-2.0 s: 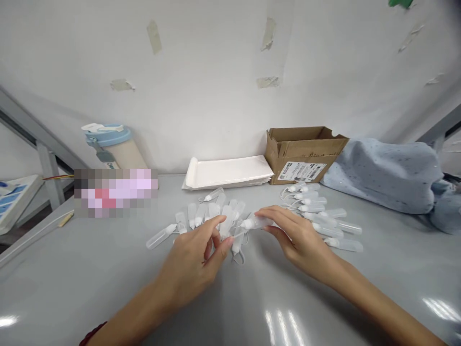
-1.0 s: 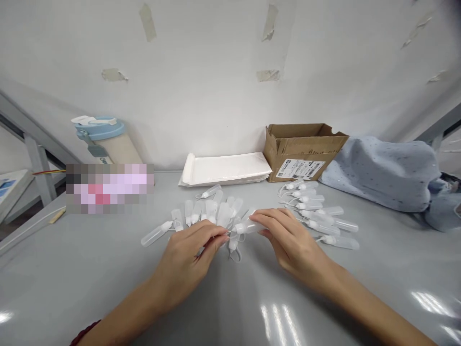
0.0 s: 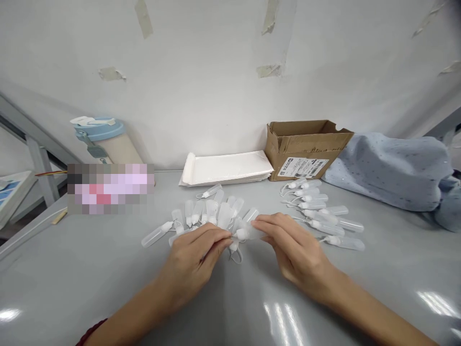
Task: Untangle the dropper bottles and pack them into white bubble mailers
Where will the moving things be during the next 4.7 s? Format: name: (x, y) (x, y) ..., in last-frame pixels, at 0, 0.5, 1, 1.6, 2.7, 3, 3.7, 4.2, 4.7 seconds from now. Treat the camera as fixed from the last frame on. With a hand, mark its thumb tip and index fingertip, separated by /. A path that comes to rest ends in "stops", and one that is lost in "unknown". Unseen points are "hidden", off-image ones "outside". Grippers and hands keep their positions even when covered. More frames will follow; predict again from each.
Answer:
translucent dropper bottle: (251, 234) (254, 234) (253, 235) (249, 232) (253, 236) (253, 236) (222, 198) (224, 219) (224, 219)
left hand: (227, 241)/(234, 239) (224, 240)/(234, 244) (223, 241)/(234, 245) (220, 238)/(227, 243) (227, 244)/(236, 243) (226, 243)/(235, 244) (200, 216)/(206, 219) (198, 228)/(197, 240) (208, 231)/(208, 239)
right hand: (274, 234)/(251, 227) (274, 235)/(251, 227) (271, 237)/(249, 228) (257, 233)/(245, 227) (259, 237)/(247, 232) (259, 238)/(248, 232) (273, 222)/(266, 200) (305, 233)/(302, 214) (303, 194)/(304, 182)

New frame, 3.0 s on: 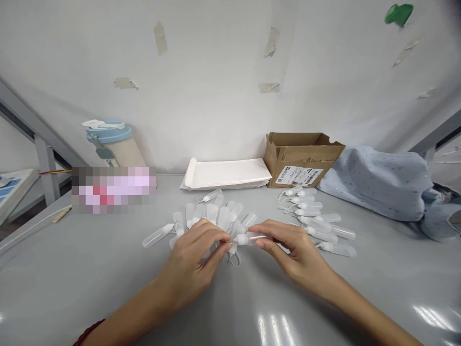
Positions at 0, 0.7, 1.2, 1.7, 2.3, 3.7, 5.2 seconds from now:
translucent dropper bottle: (251, 238) (223, 200) (224, 221) stops
translucent dropper bottle: hidden hidden hidden hidden hidden (286, 196) (256, 237)
left hand: (226, 243)/(234, 244) (203, 216)/(208, 220) (198, 229)/(197, 241) (209, 232)/(207, 241) (208, 229)/(208, 243) (211, 231)/(213, 241) (225, 242)/(231, 248)
right hand: (257, 239)/(247, 234) (270, 224)/(264, 204) (301, 237)/(298, 219) (299, 200)/(300, 189) (309, 196)/(302, 191) (288, 193)/(281, 194) (251, 234)/(247, 240)

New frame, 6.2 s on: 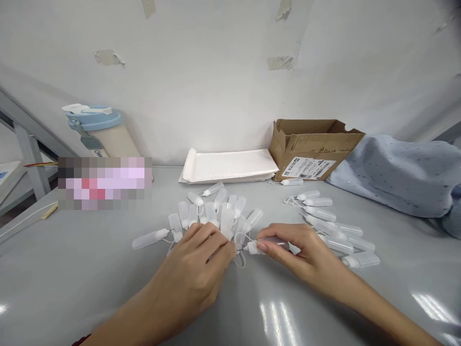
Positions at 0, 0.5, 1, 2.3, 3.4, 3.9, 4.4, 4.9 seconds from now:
translucent dropper bottle: (267, 247) (265, 248) (265, 243) (262, 245) (229, 197) (229, 209) stops
translucent dropper bottle: (292, 182) (292, 182) (292, 182) (292, 182) (292, 182) (293, 185) (259, 224) (257, 229)
left hand: (221, 252)/(235, 257) (222, 254)/(240, 259) (230, 250)/(241, 251) (227, 247)/(240, 255) (203, 214)/(207, 221) (201, 216)/(205, 223) (223, 237)/(232, 219) (219, 233)/(229, 237)
right hand: (258, 243)/(256, 253) (257, 242)/(252, 252) (261, 244)/(252, 242) (255, 251)/(250, 241) (289, 195)/(286, 187) (297, 185)/(287, 184) (273, 230)/(250, 221) (273, 236)/(249, 223)

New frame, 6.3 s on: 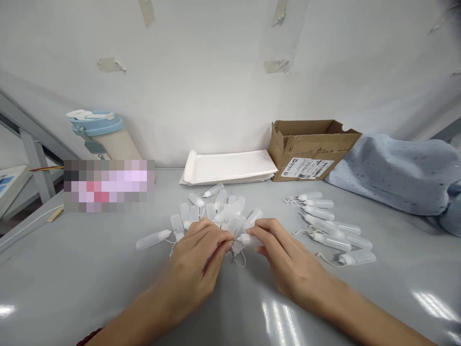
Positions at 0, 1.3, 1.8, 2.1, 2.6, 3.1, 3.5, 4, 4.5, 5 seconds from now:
translucent dropper bottle: (252, 239) (220, 189) (218, 196) stops
translucent dropper bottle: (310, 196) hidden (306, 196) (304, 191) (260, 230) (259, 245) (262, 241) (262, 244) stops
left hand: (226, 241)/(237, 243) (196, 213)/(200, 215) (221, 236)/(231, 228) (223, 238)/(231, 240) (227, 241)/(235, 234) (230, 245)/(236, 259) (232, 245)/(238, 260) (232, 243)/(238, 262) stops
right hand: (265, 246)/(244, 234) (298, 193)/(292, 185) (318, 199)/(297, 196) (312, 199)/(294, 190) (271, 237)/(248, 224) (261, 250)/(244, 243) (266, 246)/(251, 242) (267, 251)/(250, 241) (265, 252)/(248, 245) (266, 253)/(252, 248)

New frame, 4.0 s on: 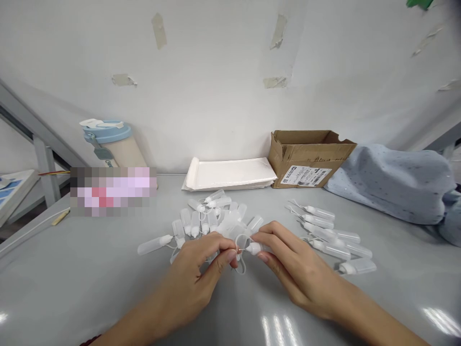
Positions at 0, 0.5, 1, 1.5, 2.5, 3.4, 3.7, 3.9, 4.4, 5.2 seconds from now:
translucent dropper bottle: (261, 249) (260, 252) (261, 251) (260, 253) (261, 252) (258, 254) (257, 253) (257, 257) (256, 250) (238, 214)
left hand: (233, 249)/(238, 267) (233, 250)/(238, 270) (232, 251)/(237, 270) (232, 252)/(236, 271) (232, 252)/(237, 271) (232, 257)/(240, 267) (231, 254)/(238, 263) (232, 257)/(240, 266) (232, 251)/(238, 254) (208, 228)/(213, 232)
right hand: (266, 257)/(250, 246) (265, 258)/(249, 251) (266, 259)/(252, 254) (264, 261)/(249, 252) (266, 261)/(252, 250) (261, 263)/(246, 250) (260, 262)/(246, 251) (260, 265)/(244, 253) (258, 257)/(244, 244) (275, 238)/(266, 214)

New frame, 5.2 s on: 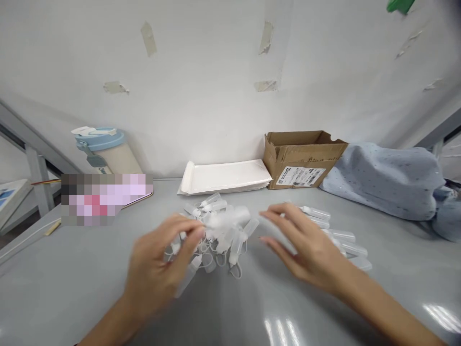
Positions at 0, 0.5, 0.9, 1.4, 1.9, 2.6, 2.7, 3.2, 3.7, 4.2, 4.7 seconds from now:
translucent dropper bottle: (230, 217) (223, 227) (223, 227) (223, 227) (223, 227) (223, 227) (223, 227) (223, 227) (223, 227) hidden hidden
translucent dropper bottle: (316, 212) (313, 210) (305, 200) (254, 244) (250, 252) (246, 252) (246, 253) (247, 251) (245, 259) (211, 200) (222, 216)
left hand: (201, 233)/(206, 237) (214, 243)/(210, 259) (215, 244)/(214, 259) (219, 243)/(225, 246) (222, 255)/(231, 259) (223, 259)/(235, 266) (223, 261)/(235, 270) (223, 255)/(231, 257) (225, 262)/(235, 272) (189, 227)/(196, 225) (213, 243)/(220, 242)
right hand: (268, 240)/(259, 217) (316, 210)/(305, 210) (305, 202)/(294, 198) (261, 251)/(244, 240) (254, 260)/(237, 250) (263, 261)/(239, 257) (265, 264)/(239, 256) (262, 258)/(238, 249) (262, 264)/(237, 255) (267, 235)/(260, 211) (312, 213)/(308, 213)

